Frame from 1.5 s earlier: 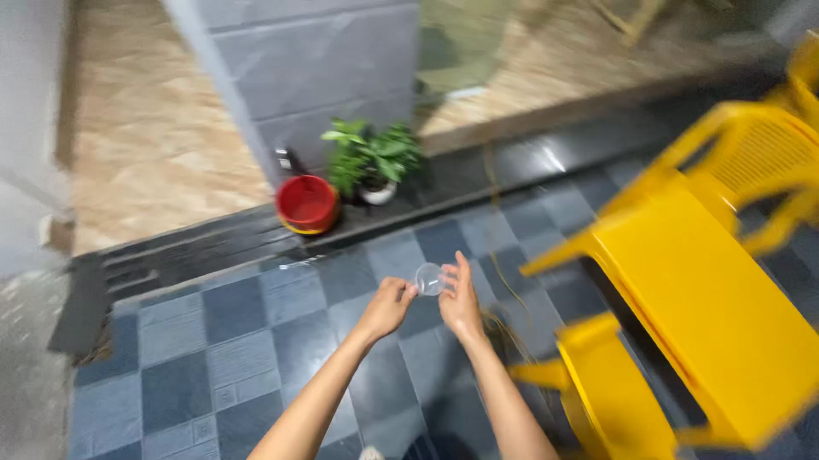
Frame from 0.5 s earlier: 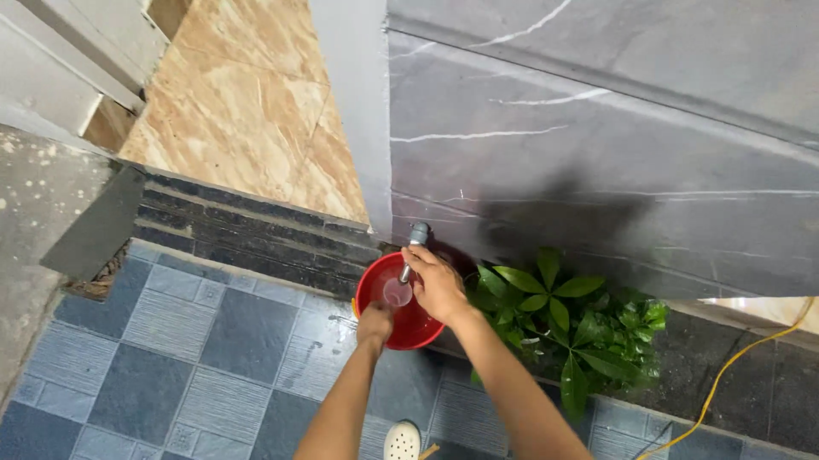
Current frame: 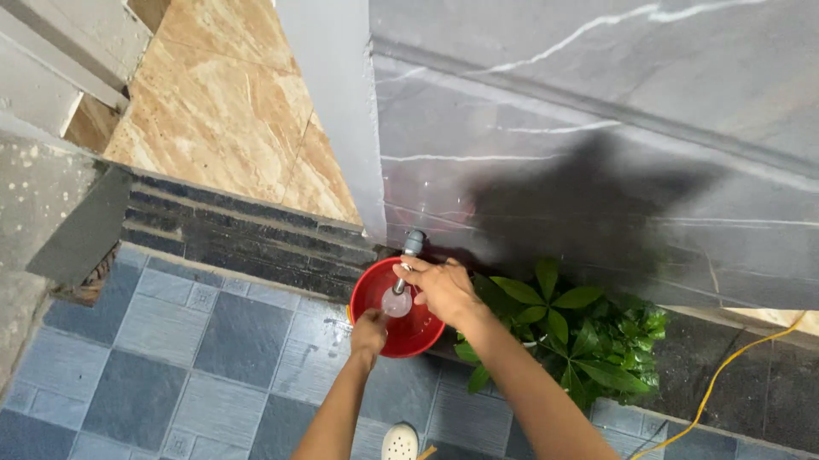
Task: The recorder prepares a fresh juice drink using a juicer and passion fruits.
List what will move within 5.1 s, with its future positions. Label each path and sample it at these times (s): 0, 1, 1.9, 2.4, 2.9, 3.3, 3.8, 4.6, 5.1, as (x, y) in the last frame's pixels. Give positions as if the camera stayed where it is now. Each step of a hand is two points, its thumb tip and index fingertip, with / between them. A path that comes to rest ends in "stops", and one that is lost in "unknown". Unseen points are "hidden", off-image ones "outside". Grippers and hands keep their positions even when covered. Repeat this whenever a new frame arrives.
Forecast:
small clear plastic measuring cup: (397, 303) outside hidden hidden hidden hidden hidden hidden hidden
left hand: (385, 312)/(384, 313) outside unknown
right hand: (426, 296)/(398, 270) outside unknown

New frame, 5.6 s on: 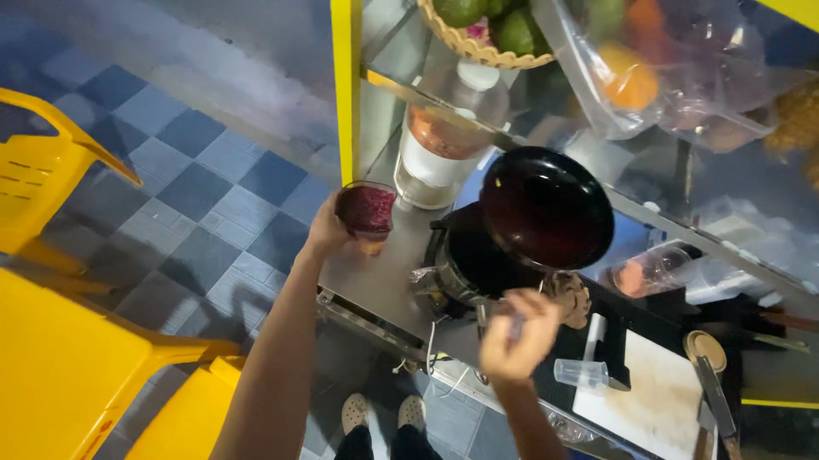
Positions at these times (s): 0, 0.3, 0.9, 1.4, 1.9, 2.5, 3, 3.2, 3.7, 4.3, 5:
clear container of red pulp: (366, 215) (380, 234) (379, 281) (383, 276) (383, 276) (383, 276) (391, 275) (392, 276) (390, 273) (383, 277) (397, 277)
brown cloth: (567, 298) (567, 298) (549, 290) (515, 303) (494, 332) (493, 325) (488, 340) stops
black and steel juicer: (493, 249) (493, 249) (493, 249) (493, 249) (493, 249) (493, 249) (487, 242) (488, 238) (462, 245) (461, 243) (483, 252)
left hand: (367, 229)/(351, 188) (367, 261)/(348, 221) (377, 313)/(352, 267) (395, 342)/(388, 336) (429, 338)/(435, 330) (413, 330)/(418, 320) (401, 312)/(386, 259) (386, 291)/(378, 260) (385, 308)/(366, 257) (379, 312)/(363, 262) (394, 309)/(369, 262)
right hand: (507, 314)/(512, 295) (592, 282)/(602, 274) (541, 294)/(558, 268) (533, 282)/(532, 273) (499, 320)/(497, 314) (492, 319)/(504, 301) (477, 224)/(505, 195) (483, 215)/(528, 192) (476, 208)/(493, 193) (477, 214)/(500, 191) (492, 222)/(533, 201)

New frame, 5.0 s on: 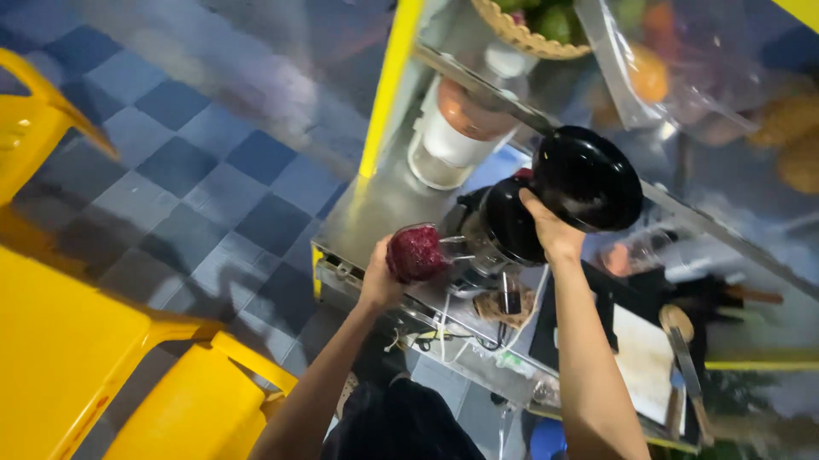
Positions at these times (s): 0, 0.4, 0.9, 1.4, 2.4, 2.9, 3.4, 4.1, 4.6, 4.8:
clear container of red pulp: (416, 253) (412, 257) (356, 228) (344, 247) (389, 289) (421, 320) (432, 318) (452, 299) (459, 295) (465, 292)
brown cloth: (503, 305) (503, 305) (462, 315) (439, 193) (491, 309) (591, 325) (566, 323) (810, 413) stops
left hand: (423, 278)/(400, 234) (422, 283)/(400, 259) (377, 250)/(348, 228) (374, 259)/(336, 234) (425, 311)/(389, 289) (472, 343)/(436, 329) (481, 343)/(449, 332) (497, 318)/(466, 323) (501, 317)/(463, 320) (515, 316)/(470, 319)
right hand: (522, 196)/(554, 178) (588, 257)/(586, 255) (454, 329)/(462, 306) (390, 213)/(416, 189) (469, 326)/(465, 307) (521, 300)/(511, 286) (506, 292)/(494, 284) (486, 294)/(507, 296) (513, 277)/(521, 286) (538, 217)/(569, 188)

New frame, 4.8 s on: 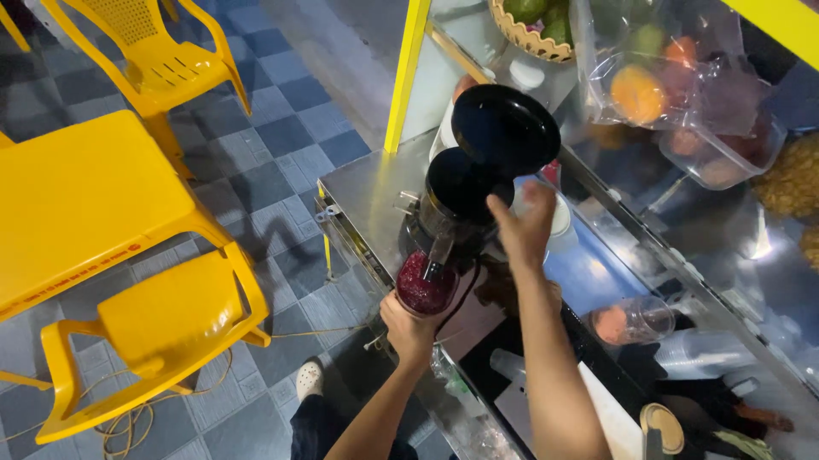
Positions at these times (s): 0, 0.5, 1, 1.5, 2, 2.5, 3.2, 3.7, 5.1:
black and steel juicer: (468, 187) (464, 190) (471, 195) (474, 201) (475, 202) (471, 201) (477, 192) stops
left hand: (446, 306)/(401, 289) (431, 304)/(394, 291) (426, 308)/(398, 290) (424, 317)/(394, 297) (421, 316)/(392, 295) (423, 315)/(394, 297) (425, 303)/(400, 287) (432, 297)/(401, 281) (422, 294)/(403, 278)
right hand: (487, 204)/(526, 184) (473, 160)/(506, 153) (486, 170)/(522, 156) (492, 175)/(512, 166) (494, 176)/(511, 162) (492, 176)/(515, 160) (488, 164)/(531, 152) (473, 219)/(502, 202) (435, 288)/(433, 239)

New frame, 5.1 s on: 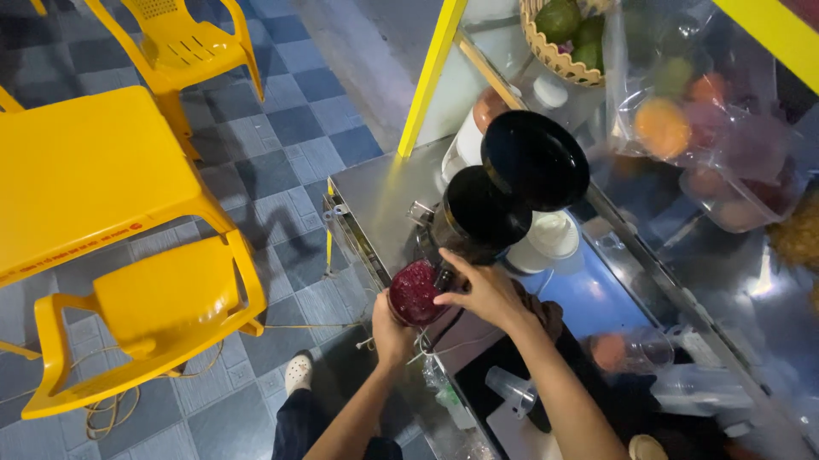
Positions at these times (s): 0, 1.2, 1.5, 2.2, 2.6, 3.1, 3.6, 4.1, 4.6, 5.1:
clear container of red pulp: (417, 294) (396, 228) (395, 227) (405, 219) (400, 216) (394, 210) (407, 196) stops
black and steel juicer: (488, 208) (468, 219) (463, 218) (473, 239) (473, 244) (468, 222) (480, 204) stops
clear plastic bag: (691, 96) (691, 96) (691, 96) (691, 96) (691, 96) (691, 96) (691, 96) (691, 96) (631, 100) (590, 47)
left hand: (423, 308)/(405, 289) (375, 244)/(392, 203) (373, 240)/(392, 197) (387, 237)/(410, 199) (385, 236)/(409, 202) (373, 228)/(407, 199) (408, 147)/(432, 138) (624, 232)/(680, 199) (710, 212)/(732, 169) (786, 251)/(793, 202)
right hand: (437, 305)/(440, 255) (469, 210)/(511, 201) (467, 209)/(512, 203) (479, 233)/(515, 231) (491, 250)/(515, 238) (482, 228)/(519, 220) (467, 306)/(450, 310) (596, 306)/(599, 306) (730, 264)/(780, 228) (748, 301)/(760, 270)

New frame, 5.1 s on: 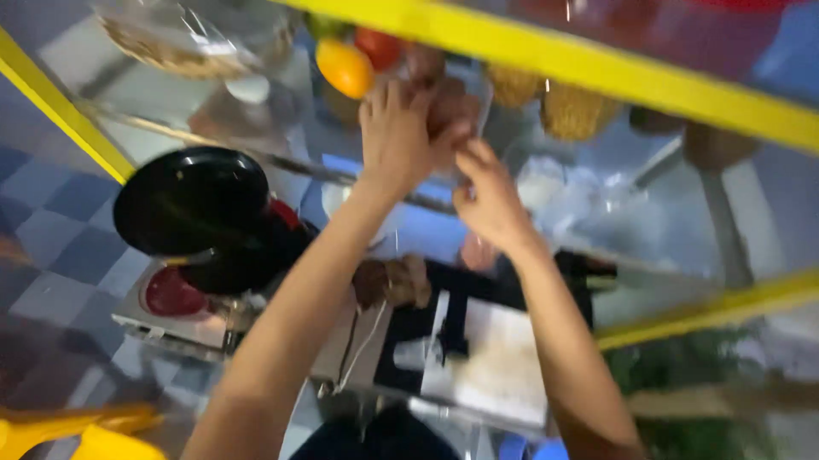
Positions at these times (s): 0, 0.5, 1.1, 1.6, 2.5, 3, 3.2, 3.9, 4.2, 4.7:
small clear plastic measuring cup: (416, 354) (416, 354) (500, 277) (526, 280) stops
black juicer pusher: (453, 327) (453, 327) (453, 327) (449, 307) (541, 328) stops
purple passion fruit: hidden (428, 200) (401, 300) (422, 293) (453, 319) (452, 320) (449, 322) (463, 325) (462, 313) (445, 302)
large wooden-handled knife: (567, 375) (567, 375) (567, 375) (567, 375) (559, 350) (554, 351) (555, 355) (557, 376) stops
slim wooden-handled knife: (550, 411) (550, 411) (550, 411) (550, 411) hidden hidden (503, 314) (493, 336) (493, 326) (436, 314)
left hand: (458, 128)/(429, 86) (447, 222)/(414, 168) (408, 305)/(403, 294) (429, 295)/(419, 284) (459, 328)/(450, 309) (452, 333)/(453, 305) (453, 332)/(454, 313) (466, 329)/(460, 319) (462, 331)/(465, 301) (453, 323)/(451, 297)
right hand: (465, 187)/(451, 158) (417, 358)/(415, 309) (500, 288)/(499, 261) (422, 325)/(459, 305) (539, 362)/(559, 342) (546, 367)/(564, 363) (497, 345)/(532, 331) (491, 363)/(492, 367) (489, 359)/(486, 359) (447, 345)/(465, 309)

